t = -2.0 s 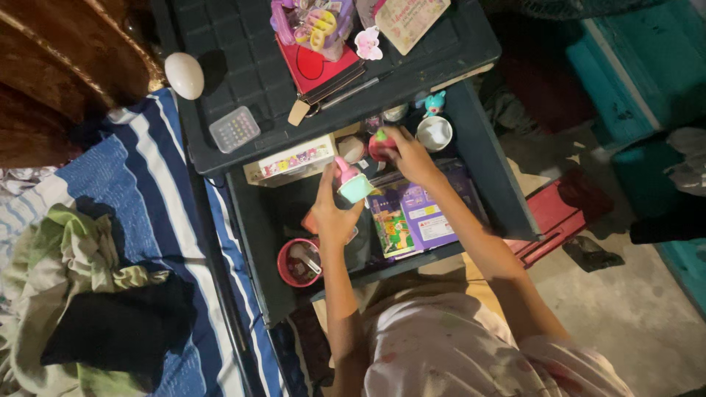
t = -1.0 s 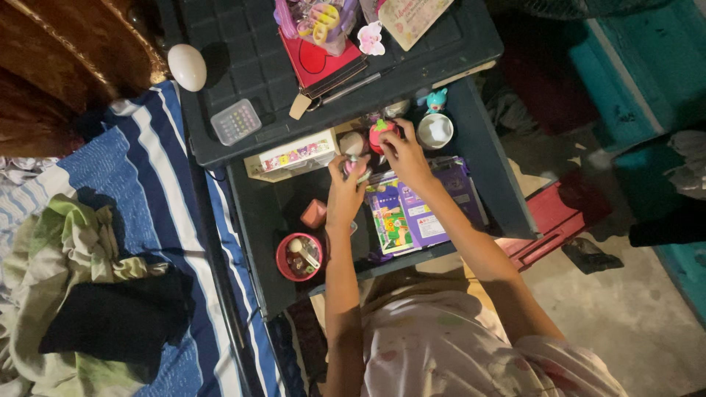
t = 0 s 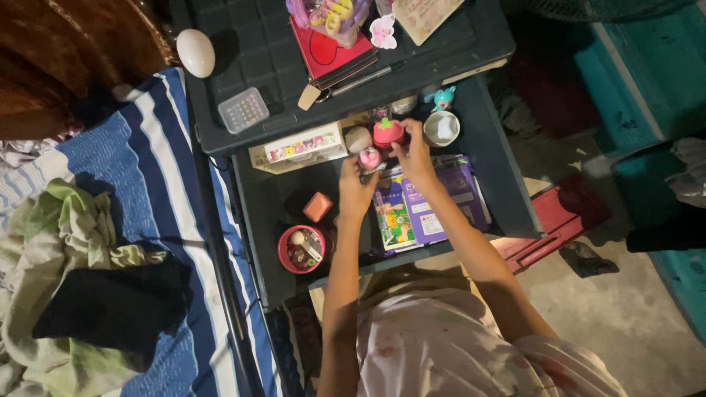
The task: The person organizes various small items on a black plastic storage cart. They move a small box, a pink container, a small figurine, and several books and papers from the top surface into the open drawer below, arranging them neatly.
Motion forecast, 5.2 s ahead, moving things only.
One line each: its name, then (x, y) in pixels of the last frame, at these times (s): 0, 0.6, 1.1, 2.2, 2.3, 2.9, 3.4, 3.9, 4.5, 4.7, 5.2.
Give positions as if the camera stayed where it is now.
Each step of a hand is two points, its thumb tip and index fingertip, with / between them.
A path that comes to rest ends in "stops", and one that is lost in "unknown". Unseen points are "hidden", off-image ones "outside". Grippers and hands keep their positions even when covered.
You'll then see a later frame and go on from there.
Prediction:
red cup of trinkets: (301, 249) (301, 249) (301, 249) (317, 245) (318, 244) (322, 242) (318, 243) (319, 248) (302, 207) (293, 206) (295, 208)
small salmon-pink box: (318, 206) (318, 206) (318, 206) (318, 206) (318, 206) (318, 206) (318, 206) (317, 210) (374, 186) (415, 167) (418, 155)
yellow and pink bunny toy: (334, 13) (334, 13) (334, 13) (297, 34) (291, 57) (295, 51) stops
purple lidded box: (332, 13) (332, 13) (332, 13) (332, 13) (332, 13) (332, 4) (326, 0) (332, 6) stops
left hand: (380, 170)/(360, 153) (381, 172)/(359, 159) (360, 194)/(340, 180) (315, 231)/(305, 223) (315, 232)/(306, 225) (343, 242)/(314, 211) (338, 252)/(314, 219) (333, 255)/(316, 231) (324, 207)/(307, 183) (345, 204)/(325, 182) (402, 146)/(406, 125)
right hand: (390, 141)/(400, 118) (390, 147)/(410, 113) (405, 110)/(403, 93) (307, 14)/(306, 10) (293, 49)/(292, 39) (352, 46)/outside (344, 45)/outside (336, 217)/(319, 210) (374, 199)/(371, 168) (405, 180)/(423, 147) (410, 161)/(410, 151)

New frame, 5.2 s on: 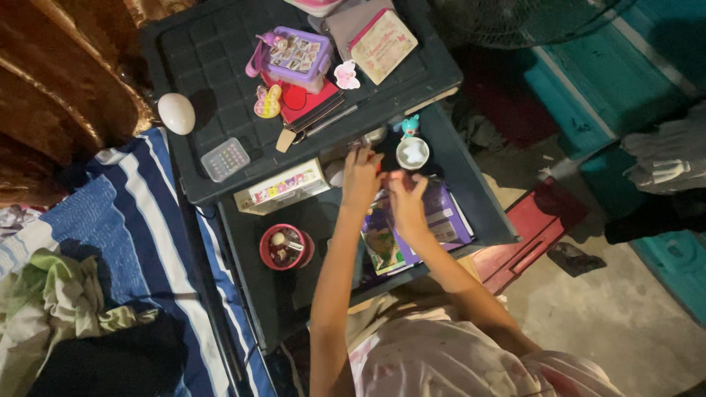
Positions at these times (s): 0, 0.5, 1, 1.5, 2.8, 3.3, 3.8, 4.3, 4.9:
small salmon-pink box: (397, 180) (399, 178) (385, 139) (383, 141) hidden (389, 147) stops
small clear box of colorful beads: hidden hidden hidden hidden hidden hidden (342, 243) (368, 220) (392, 184)
left hand: (381, 174)/(382, 154) (376, 168)/(376, 142) (374, 169)/(368, 140) (377, 170)/(365, 140) (382, 173)/(385, 157) (347, 230)/(344, 214) (348, 250)/(336, 230) (374, 234)/(354, 205) (395, 205)/(392, 195)
right hand: (392, 187)/(390, 177) (398, 189)/(401, 169) (387, 150)/(390, 123) (380, 150)/(378, 124) (400, 148)/(395, 136) (412, 161)/(404, 150) (376, 217)/(365, 206) (391, 224)/(376, 211) (408, 195)/(398, 187)

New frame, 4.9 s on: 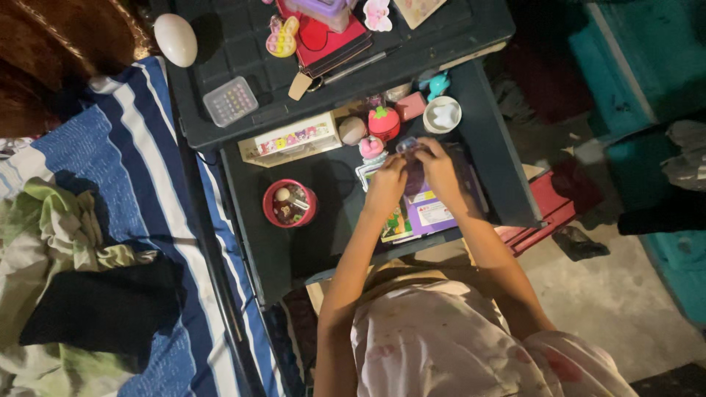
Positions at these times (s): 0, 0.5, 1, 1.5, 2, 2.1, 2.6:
red cup of trinkets: (289, 203) (289, 203) (289, 203) (291, 178) stops
small clear box of colorful beads: (407, 148) (412, 133) stops
purple lidded box: (322, 9) (322, 9) (322, 9) (322, 9) (322, 9) (322, 9) outside
left hand: (405, 170)/(404, 159) (386, 189)/(385, 179) (326, 224)/(320, 226) (310, 196)/(303, 196) (336, 209)/(315, 199) (338, 215)/(317, 204) (331, 227)/(323, 211)
right hand: (421, 160)/(411, 151) (412, 148)/(407, 142) (406, 158)/(408, 154) (318, 194)/(316, 162) (337, 182)/(334, 160) (354, 143)/(349, 128) (327, 23)/outside

